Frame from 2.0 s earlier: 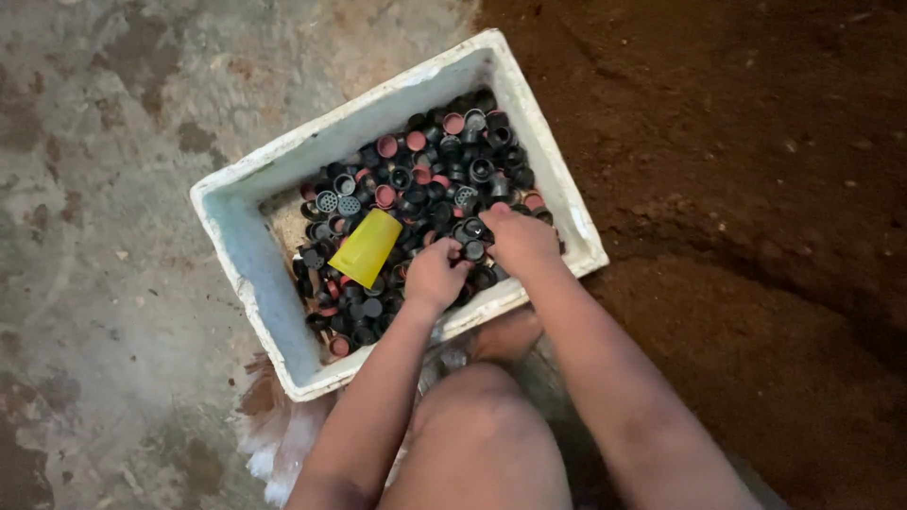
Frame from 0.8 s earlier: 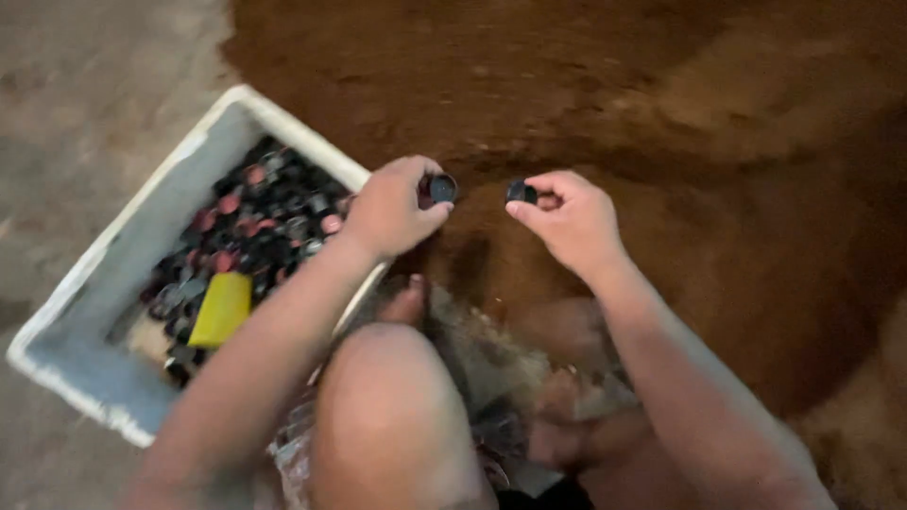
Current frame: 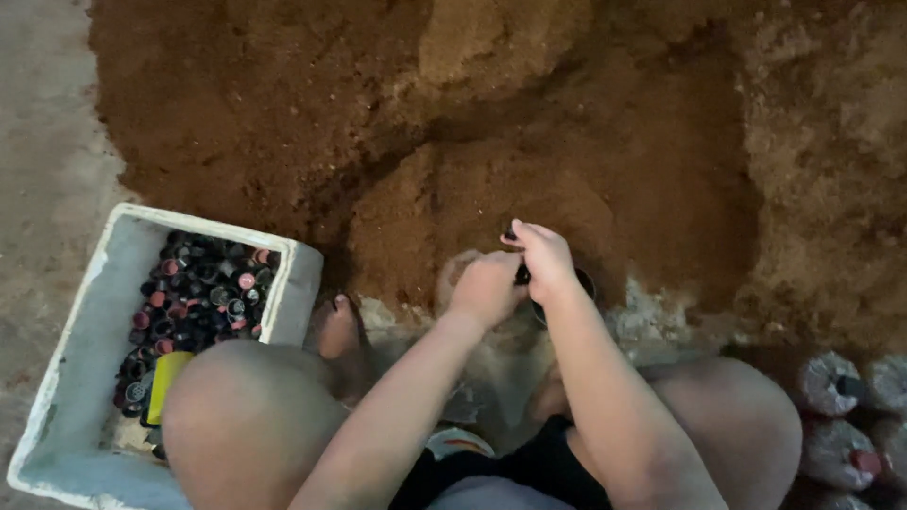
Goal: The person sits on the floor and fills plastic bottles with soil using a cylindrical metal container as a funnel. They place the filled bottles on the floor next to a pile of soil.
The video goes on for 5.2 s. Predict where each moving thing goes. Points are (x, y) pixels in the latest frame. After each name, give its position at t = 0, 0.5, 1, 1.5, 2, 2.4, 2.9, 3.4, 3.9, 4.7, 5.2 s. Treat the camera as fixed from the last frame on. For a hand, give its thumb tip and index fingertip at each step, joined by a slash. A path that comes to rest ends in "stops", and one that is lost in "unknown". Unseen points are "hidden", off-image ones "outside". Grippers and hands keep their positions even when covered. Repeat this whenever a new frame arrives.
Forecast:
black plastic neck ring: (510, 235) (511, 265) hidden hidden hidden hidden hidden hidden hidden hidden hidden
soil-filled clear plastic bag: (461, 279) (478, 284) (480, 289) (476, 285) (480, 288) (463, 291) (470, 284) (466, 284) (474, 285) (475, 287) (486, 291)
left hand: (527, 291)/(518, 269) (473, 300)/(479, 286) (479, 289)/(482, 295) (471, 287)/(469, 291) (475, 283)/(479, 288) (458, 301)/(471, 272) (474, 287)/(472, 288) (462, 322)/(441, 255) (483, 303)/(474, 257) (477, 293)/(484, 258) (481, 292)/(491, 274)
right hand: (514, 222)/(509, 224) (517, 255)/(505, 254) (491, 271)/(484, 285) (478, 306)/(489, 280) (485, 294)/(485, 295) (475, 293)/(472, 294) (481, 293)/(487, 301) (473, 287)/(476, 303) (477, 281)/(485, 300) (477, 283)/(491, 297) (495, 269)/(498, 258)

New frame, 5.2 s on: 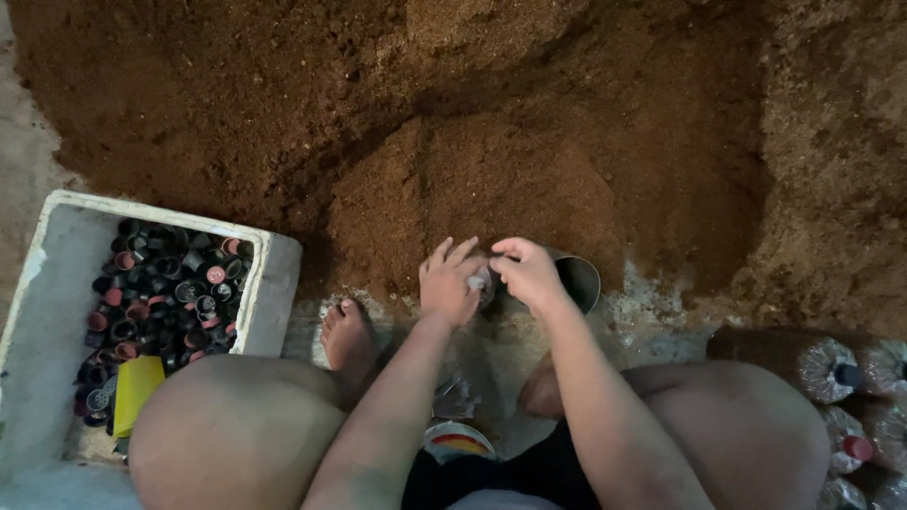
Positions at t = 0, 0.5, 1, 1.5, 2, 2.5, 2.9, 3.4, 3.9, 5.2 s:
black plastic neck ring: hidden (487, 279) (483, 278) (478, 277) (474, 276) (468, 278) (464, 282) (458, 286) stops
soil-filled clear plastic bag: (480, 285) (479, 282) (477, 277) (474, 279) (481, 289) (472, 282) (460, 272) (461, 275) (462, 272) (462, 268)
left hand: (474, 285)/(486, 265) (474, 281)/(471, 271) (481, 281)/(480, 268) (477, 279)/(476, 264) (476, 279)/(476, 266) (478, 286)/(470, 248) (476, 290)/(470, 263) (475, 290)/(472, 262) (467, 290)/(463, 278) (470, 288)/(471, 268)
right hand: (493, 264)/(495, 250) (476, 288)/(475, 267) (479, 282)/(475, 275) (472, 253)/(473, 254) (483, 284)/(474, 261) (474, 289)/(473, 268) (478, 272)/(473, 272) (461, 285)/(481, 299) (466, 285)/(478, 304) (472, 272)/(469, 291)

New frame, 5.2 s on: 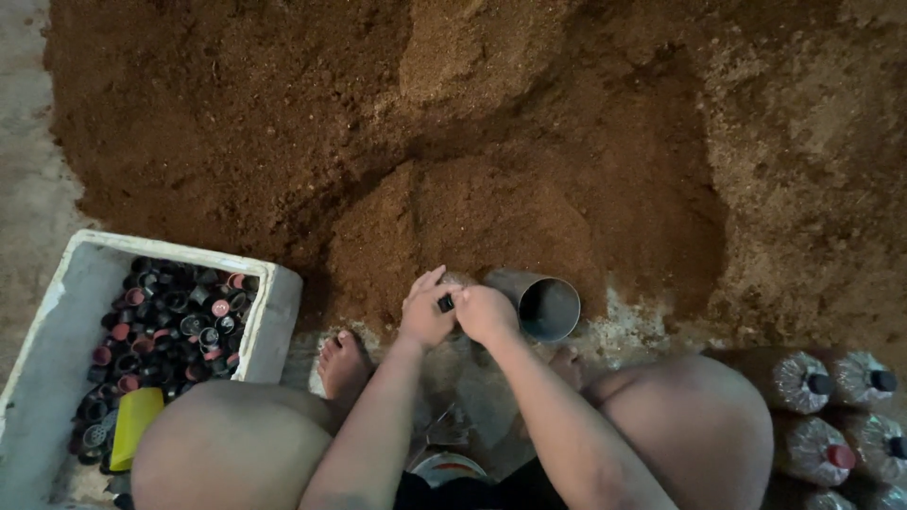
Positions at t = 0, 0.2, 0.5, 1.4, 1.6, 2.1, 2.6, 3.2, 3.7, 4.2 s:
right hand: (462, 290)/(460, 310) (459, 291)/(460, 309) (459, 286)/(464, 310) (458, 293)/(465, 310) (460, 288)/(462, 305) (455, 289)/(468, 311) (476, 301)/(471, 302) (469, 304)/(462, 295) (467, 302)/(470, 299) (461, 317)/(467, 318)

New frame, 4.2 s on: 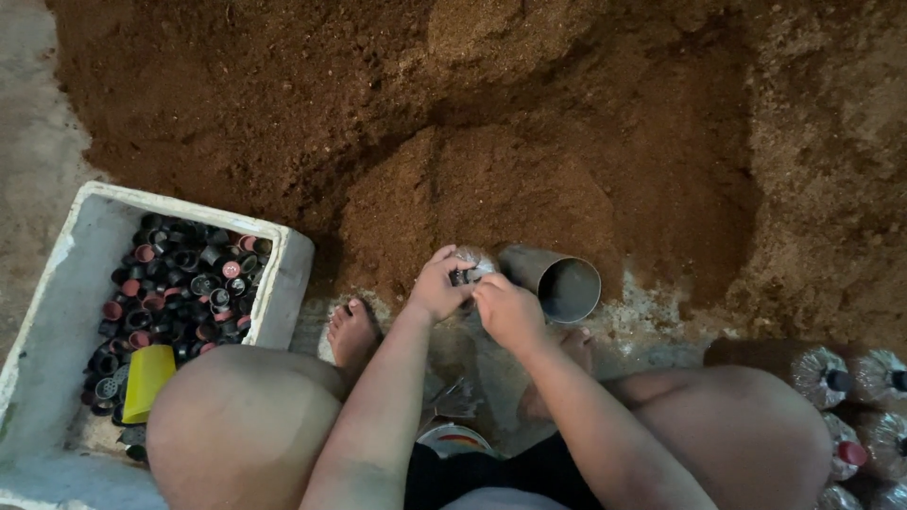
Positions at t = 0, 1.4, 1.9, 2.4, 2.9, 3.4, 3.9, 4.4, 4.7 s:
left hand: (477, 289)/(472, 266) (483, 283)/(475, 264) (453, 264)/(451, 278) (456, 264)/(444, 278) (475, 282)/(469, 262) (474, 290)/(465, 274) (474, 289)/(464, 276) (475, 290)/(468, 268) (472, 283)/(465, 270)
right hand: (477, 293)/(482, 295) (476, 278)/(467, 259) (474, 282)/(469, 269) (472, 275)/(468, 274) (476, 264)/(473, 271) (479, 259)/(489, 274) (468, 255)/(480, 256) (475, 248)/(485, 252) (467, 271)/(477, 265)

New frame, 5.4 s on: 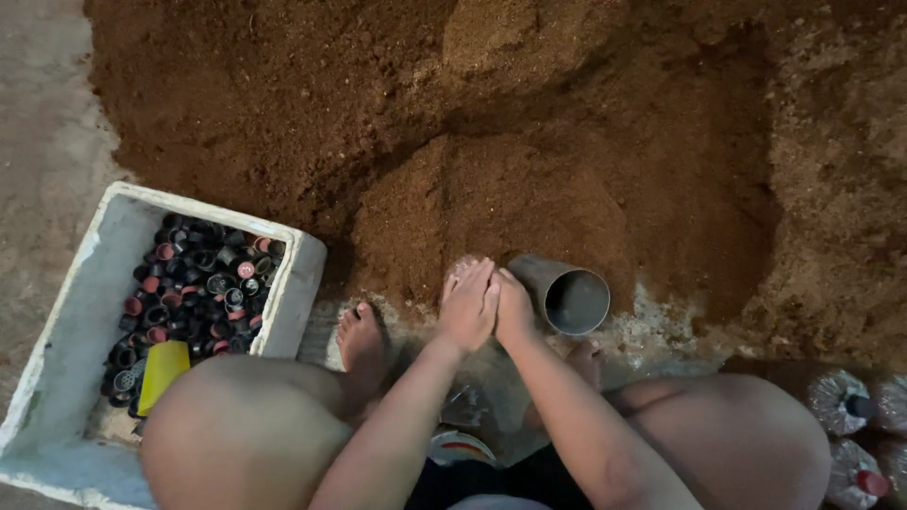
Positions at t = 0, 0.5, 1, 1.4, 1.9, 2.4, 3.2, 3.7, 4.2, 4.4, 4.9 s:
black plastic cap: hidden hidden (491, 263) (483, 268) (483, 280) (485, 283) (483, 285) (481, 287) (484, 284) (486, 286) (478, 285)
soil-filled clear plastic bag: (466, 276) (482, 288) (482, 287) (474, 281) stops
left hand: (492, 288)/(492, 267) (486, 289)/(485, 264) (493, 290)/(487, 275) (486, 291)/(479, 273) (488, 295)/(483, 269) (492, 300)/(486, 272) (483, 312)/(463, 253) (497, 310)/(454, 263) (496, 305)/(459, 261) (493, 274)/(459, 263) (491, 268)/(462, 259)
right hand: (484, 289)/(483, 275) (490, 304)/(487, 271) (493, 251)/(503, 231) (471, 265)/(479, 255) (481, 284)/(480, 270) (480, 292)/(482, 269) (473, 298)/(480, 291) (502, 298)/(517, 288) (497, 287)/(512, 277) (499, 272)/(510, 276) (484, 265)/(506, 266)

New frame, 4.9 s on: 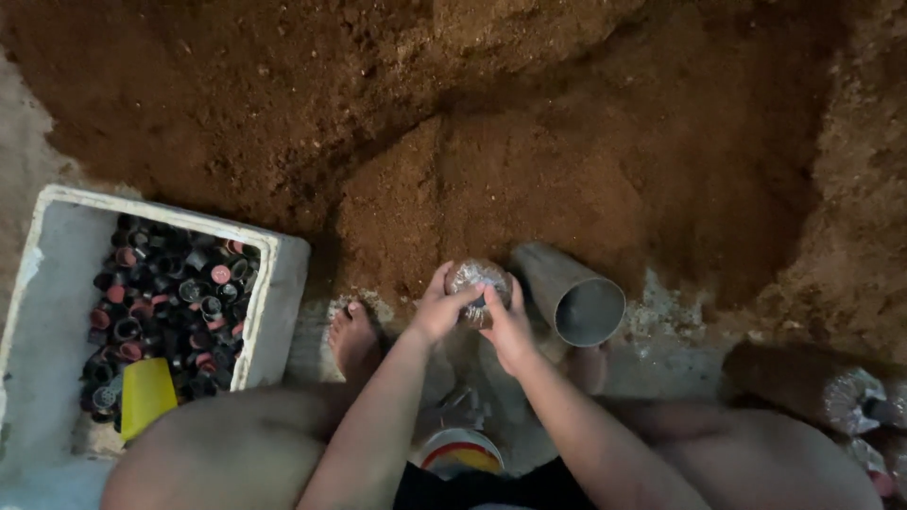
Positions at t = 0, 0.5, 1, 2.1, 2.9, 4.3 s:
black plastic cap: (479, 297) (478, 294) (475, 295) (872, 361) (749, 378) (795, 418)
soil-filled clear plastic bag: (478, 292) (476, 291) (478, 295) (870, 367) (745, 376) (787, 411)
left hand: (493, 283)/(460, 263) (496, 282)/(469, 262) (483, 261)/(474, 257) outside/(878, 325) (765, 353)/(728, 334) (780, 467)/(776, 384)
right hand: (486, 279)/(509, 272) (484, 274)/(506, 265) (482, 271)/(499, 267) (842, 471)/outside (736, 394)/(786, 382) (748, 441)/(808, 417)

